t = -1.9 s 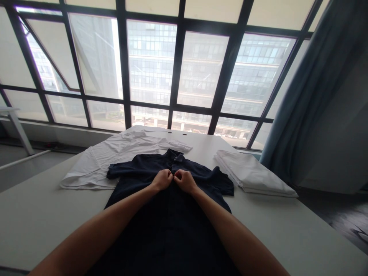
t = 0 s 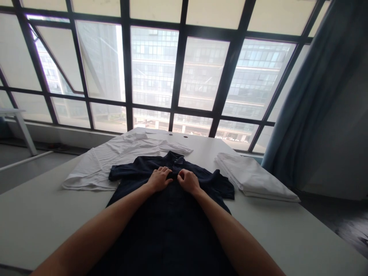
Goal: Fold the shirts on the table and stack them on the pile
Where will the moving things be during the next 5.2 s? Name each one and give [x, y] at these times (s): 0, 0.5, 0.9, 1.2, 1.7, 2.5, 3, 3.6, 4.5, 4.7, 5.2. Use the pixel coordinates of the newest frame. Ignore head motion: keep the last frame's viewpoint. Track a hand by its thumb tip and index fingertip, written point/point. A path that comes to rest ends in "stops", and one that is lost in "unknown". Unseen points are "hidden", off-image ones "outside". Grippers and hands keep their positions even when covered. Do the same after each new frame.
navy button-up shirt: [171, 205] [171, 201] [172, 197] stops
left hand: [172, 180]/[172, 174] [169, 171]/[170, 173] [173, 173]/[172, 174] [173, 173]/[173, 174] [176, 170]/[174, 173] [173, 172]/[173, 174] [174, 172]/[173, 175] [175, 171]/[174, 176] [176, 169]/[173, 173] [178, 169]/[174, 173] [178, 166]/[172, 172]
right hand: [178, 177]/[177, 176] [172, 169]/[176, 171] [172, 171]/[175, 172] [176, 172]/[175, 173] [177, 170]/[176, 171] [178, 173]/[176, 171] [177, 171]/[175, 173] [175, 169]/[175, 173] stops

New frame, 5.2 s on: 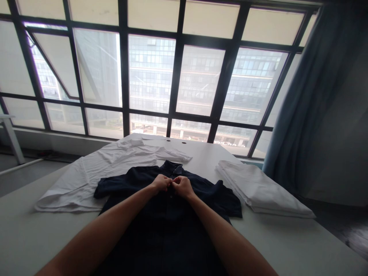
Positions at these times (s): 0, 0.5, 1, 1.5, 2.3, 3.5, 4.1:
left hand: [176, 178]/[169, 185] [172, 180]/[171, 181] [167, 182]/[168, 177] [168, 165]/[168, 167] [165, 166]/[163, 165] [161, 164]/[162, 157] [163, 164]/[162, 165]
right hand: [171, 182]/[172, 183] [175, 180]/[175, 184] [179, 185]/[181, 183] [179, 170]/[178, 170] [184, 168]/[183, 167] [186, 167]/[186, 169] [188, 170]/[187, 162]

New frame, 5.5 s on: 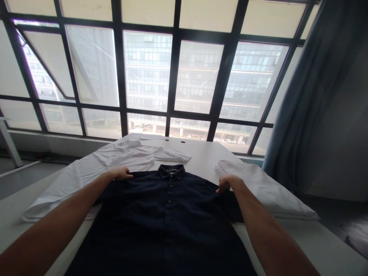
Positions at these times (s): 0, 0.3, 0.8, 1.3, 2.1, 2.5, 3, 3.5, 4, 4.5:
navy button-up shirt: [167, 221] [166, 225] [164, 246] [167, 258] [165, 234] [165, 231] [168, 221] [172, 204] [170, 222] [170, 244]
left hand: [133, 178]/[128, 179] [114, 185]/[110, 182] [97, 179]/[93, 177] [160, 183]/[158, 176] [154, 189]/[151, 179] [147, 175]/[146, 171] [147, 169]/[146, 167] [153, 143]/[150, 139] [137, 188]/[136, 179] [102, 254]/[106, 233]
right hand: [216, 193]/[219, 188] [228, 202]/[232, 195] [243, 208]/[242, 203] [181, 201]/[183, 187] [181, 196]/[187, 184] [191, 180]/[193, 177] [196, 177]/[195, 173] [199, 149]/[202, 146] [206, 197]/[212, 191] [229, 244]/[229, 235]

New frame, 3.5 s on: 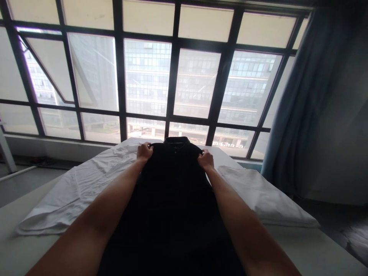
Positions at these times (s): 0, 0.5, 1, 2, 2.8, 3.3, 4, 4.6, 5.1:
navy button-up shirt: [173, 212] [171, 228] [171, 240] [176, 239] [174, 245] [173, 228] [171, 217] [169, 215] [171, 226]
left hand: [153, 149]/[150, 145] [137, 197]/[136, 186] [101, 270]/[105, 246] [168, 273]/[173, 239] outside unknown
right hand: [199, 156]/[202, 152] [207, 205]/[213, 198] [231, 256]/[231, 246] [198, 275]/[192, 235] outside/[178, 263] outside/[178, 264] outside/[174, 256] [174, 267]/[185, 219] [188, 232]/[193, 211]

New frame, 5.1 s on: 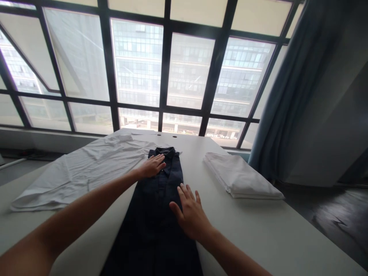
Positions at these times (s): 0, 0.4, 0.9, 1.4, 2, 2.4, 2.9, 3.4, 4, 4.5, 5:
navy button-up shirt: [159, 205] [159, 205] [159, 205] [159, 205] [159, 205] [161, 207] [159, 210] [158, 210] [154, 220] [146, 238] [160, 184]
left hand: [165, 164]/[165, 157] [158, 171]/[156, 165] [159, 159]/[156, 155] [155, 179]/[153, 170] [144, 179]/[147, 173] [143, 178]/[143, 179] [142, 178]/[142, 180] [146, 178]/[159, 172] [115, 245]/[138, 234] outside [144, 149]/[146, 156]
right hand: [169, 201]/[177, 188] [138, 264]/[134, 223] [147, 242]/[135, 226] [137, 270]/[134, 228] [136, 274]/[134, 229] [137, 274]/[133, 230] [136, 274]/[133, 231] [140, 259]/[136, 223] [189, 226]/[175, 209] outside [183, 159]/[183, 169]

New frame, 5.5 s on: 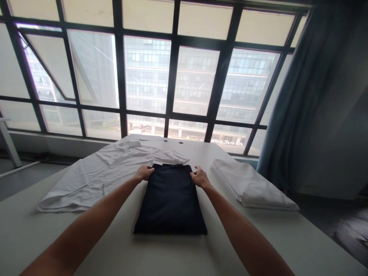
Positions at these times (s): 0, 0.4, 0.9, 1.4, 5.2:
left hand: [159, 169]/[157, 172] [170, 213]/[171, 198] [163, 210]/[164, 196] [161, 178]/[159, 172] [149, 188]/[150, 182]
right hand: [190, 174]/[194, 168] [170, 211]/[174, 195] [180, 209]/[185, 196] [178, 180]/[183, 174] unknown

